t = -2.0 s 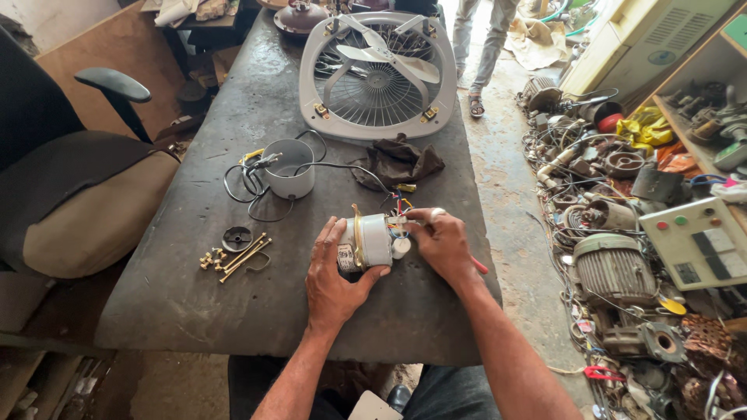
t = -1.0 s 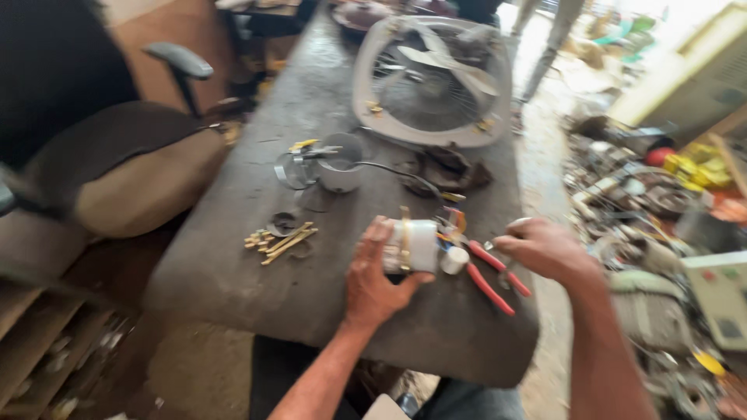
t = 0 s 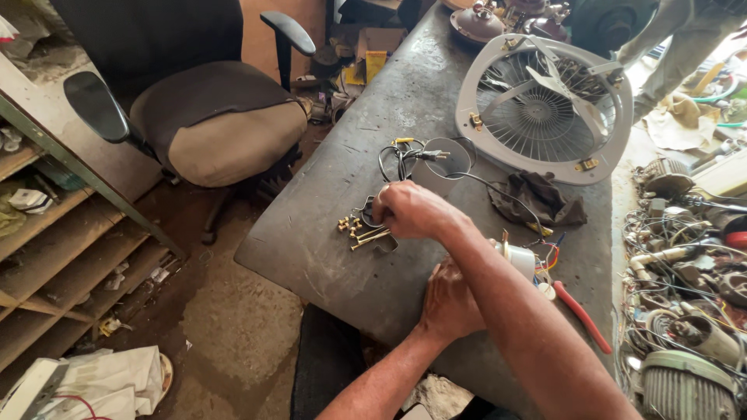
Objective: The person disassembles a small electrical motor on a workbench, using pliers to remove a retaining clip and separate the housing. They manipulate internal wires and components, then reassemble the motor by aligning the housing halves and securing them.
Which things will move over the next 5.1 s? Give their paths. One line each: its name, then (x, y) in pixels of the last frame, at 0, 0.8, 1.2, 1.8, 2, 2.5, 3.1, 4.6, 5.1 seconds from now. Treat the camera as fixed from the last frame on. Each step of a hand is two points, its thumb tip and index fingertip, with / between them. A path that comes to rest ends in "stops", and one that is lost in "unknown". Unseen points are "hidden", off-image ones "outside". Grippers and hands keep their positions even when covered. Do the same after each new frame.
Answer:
grey cylindrical fan motor: (515, 262) (520, 277) (521, 275) (530, 276) (529, 276) (523, 280) (545, 294) stops
long brass bolt: hidden hidden hidden (498, 270) (497, 271) (490, 273) (472, 331) (529, 354) (542, 358)
left hand: (506, 297)/(490, 248) (515, 301)/(493, 246) (470, 297)/(462, 270) (496, 249)/(501, 246) (497, 245)/(502, 247) (491, 246)/(491, 250) (490, 322)/(474, 318) (501, 354)/(499, 342) (511, 367)/(507, 355)
right hand: (390, 219)/(377, 218) (393, 230)/(381, 223) (576, 257)/(577, 249) (539, 294)/(575, 270) (539, 293)/(569, 271) (537, 299)/(568, 269) (486, 337)/(491, 318) (537, 360)/(563, 336) (546, 360)/(557, 342)

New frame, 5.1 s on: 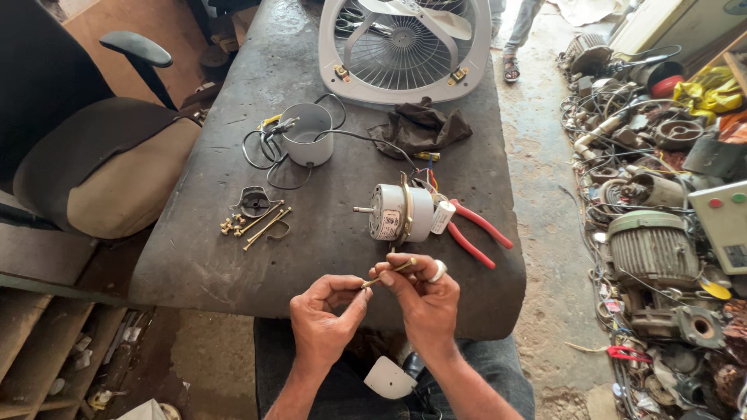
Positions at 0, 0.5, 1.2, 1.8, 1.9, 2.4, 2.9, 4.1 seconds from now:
grey cylindrical fan motor: (402, 213) (402, 213) (402, 213) (402, 213) (402, 213) (404, 210) (396, 220) (356, 214)
small white capacitor: (442, 217) (442, 217) (442, 217) (442, 217) (442, 217) (434, 218) (416, 220) (388, 261)
long brass bolt: (388, 273) (361, 287) hidden hidden hidden hidden hidden hidden
left hand: (365, 291)/(361, 282) (360, 294)/(354, 287) (224, 235)/(215, 228) (268, 243)/(218, 218) (287, 250)/(242, 223) (432, 224)/(404, 179) (411, 237)/(396, 194) (346, 234)/(352, 213)
right hand: (387, 273)/(392, 253) (371, 275)/(368, 261) (371, 264)/(374, 260) (373, 276)/(375, 270) (391, 276)/(394, 271) (455, 257)/(455, 253) (459, 258)/(467, 249) (421, 287)/(423, 249)

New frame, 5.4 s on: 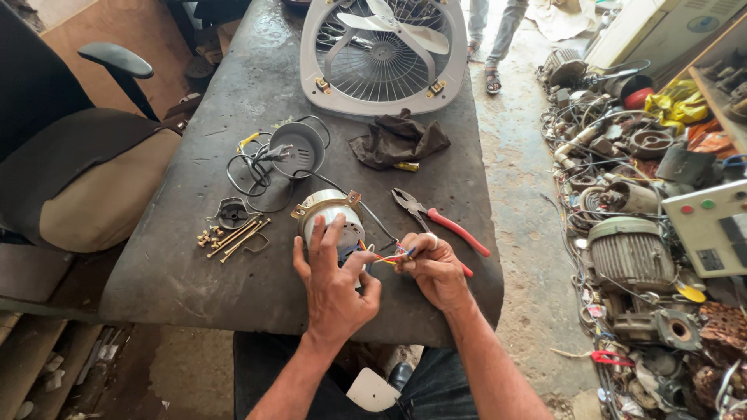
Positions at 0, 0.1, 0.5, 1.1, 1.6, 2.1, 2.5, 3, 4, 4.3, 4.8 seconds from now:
small white capacitor: (363, 279) (363, 279) (365, 262) (364, 278) (356, 292) (334, 282) hidden hidden hidden hidden hidden
black power cord with plug: (259, 165) (258, 164) (251, 160) (252, 160) (248, 161) (252, 162) (255, 163) (249, 164) (253, 169) (256, 175) (256, 185)
left hand: (369, 274)/(372, 258) (372, 276)/(370, 266) (363, 240)/(357, 237) (377, 271)/(370, 264) (351, 283)/(343, 277) (351, 266)/(333, 242) (368, 259)/(364, 245) (361, 253)/(367, 243) (380, 251)/(375, 230) (376, 242)/(369, 230) (373, 240)/(366, 233)
right hand: (410, 264)/(411, 256) (410, 261)/(411, 253) (404, 245)/(400, 236) (386, 242)/(392, 233) (388, 248)/(382, 235) (388, 255)/(393, 238) (391, 252)/(394, 239) (373, 254)/(378, 230) (395, 231)/(387, 232) (386, 219)/(378, 222) (386, 199)/(384, 217)

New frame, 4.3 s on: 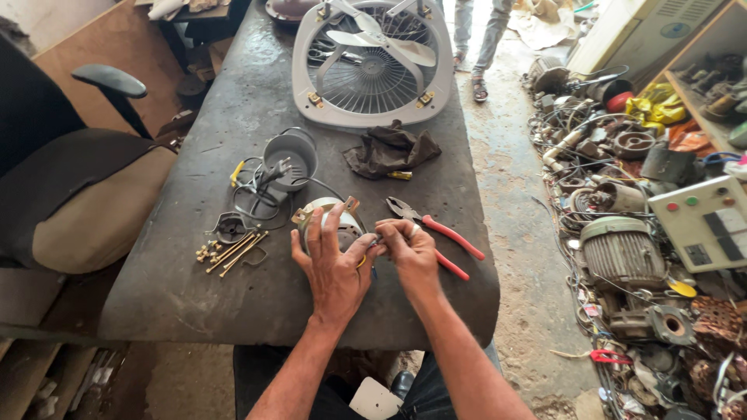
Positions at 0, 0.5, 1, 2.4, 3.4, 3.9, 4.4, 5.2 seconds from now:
left hand: (378, 249)/(371, 238) (376, 247)/(369, 241) (368, 260)/(362, 252) (369, 259)/(371, 248) (364, 263)/(361, 258) (353, 265)/(349, 256) (361, 255)/(355, 252) (351, 256)/(351, 250)
right hand: (387, 226)/(380, 229) (386, 207)/(385, 224) (574, 135)/(576, 140) (399, 243)/(398, 257) (373, 260)/(369, 256) (377, 255)/(376, 249) (365, 272)/(378, 248) (361, 250)/(363, 247)

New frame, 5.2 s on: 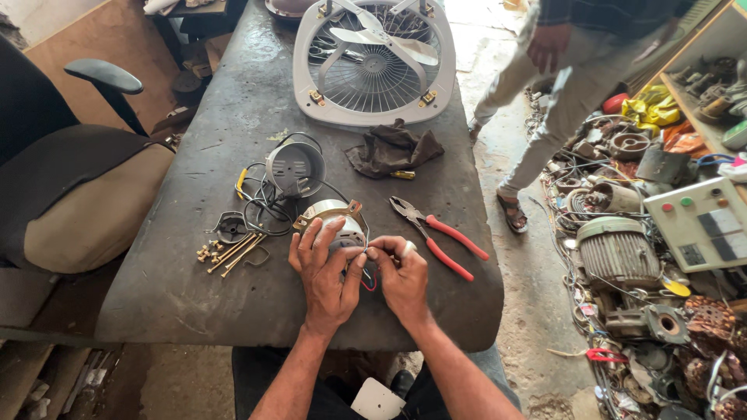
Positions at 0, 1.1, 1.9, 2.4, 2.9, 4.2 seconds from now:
small white capacitor: hidden (334, 275) (343, 276) (357, 277) hidden hidden
left hand: (362, 256)/(362, 250) (359, 260)/(340, 241) (374, 275)/(335, 236) (383, 276)/(357, 237) (373, 257)/(372, 246) (373, 256)/(372, 246)
right hand: (370, 250)/(372, 247) (393, 226)/(390, 215) (386, 230)/(384, 227) (392, 239)/(390, 236) (385, 227)/(382, 232) (391, 248)/(388, 237)

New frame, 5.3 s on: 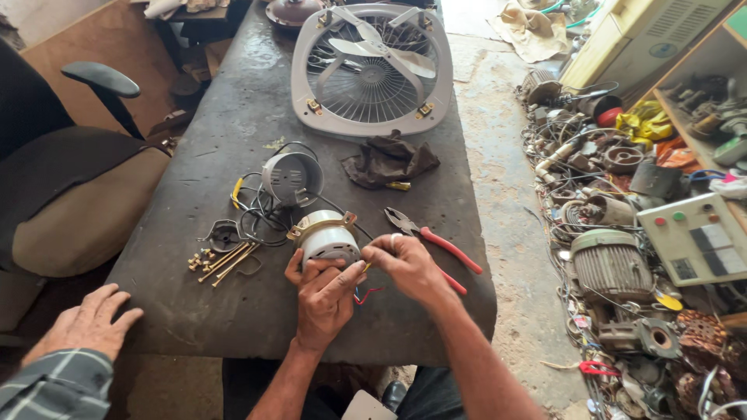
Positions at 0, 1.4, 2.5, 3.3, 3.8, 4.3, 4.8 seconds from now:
left hand: (361, 276)/(366, 265) (355, 278)/(354, 273) (343, 302)/(343, 288) (341, 291)/(351, 283) (343, 294)/(351, 288) (338, 292)/(339, 286) (340, 294)/(347, 286)
right hand: (371, 253)/(367, 255) (415, 214)/(411, 209) (364, 315)/(370, 303) (365, 311)/(359, 315) (371, 316)/(365, 321) (381, 332)/(371, 325) (365, 300)/(360, 309)

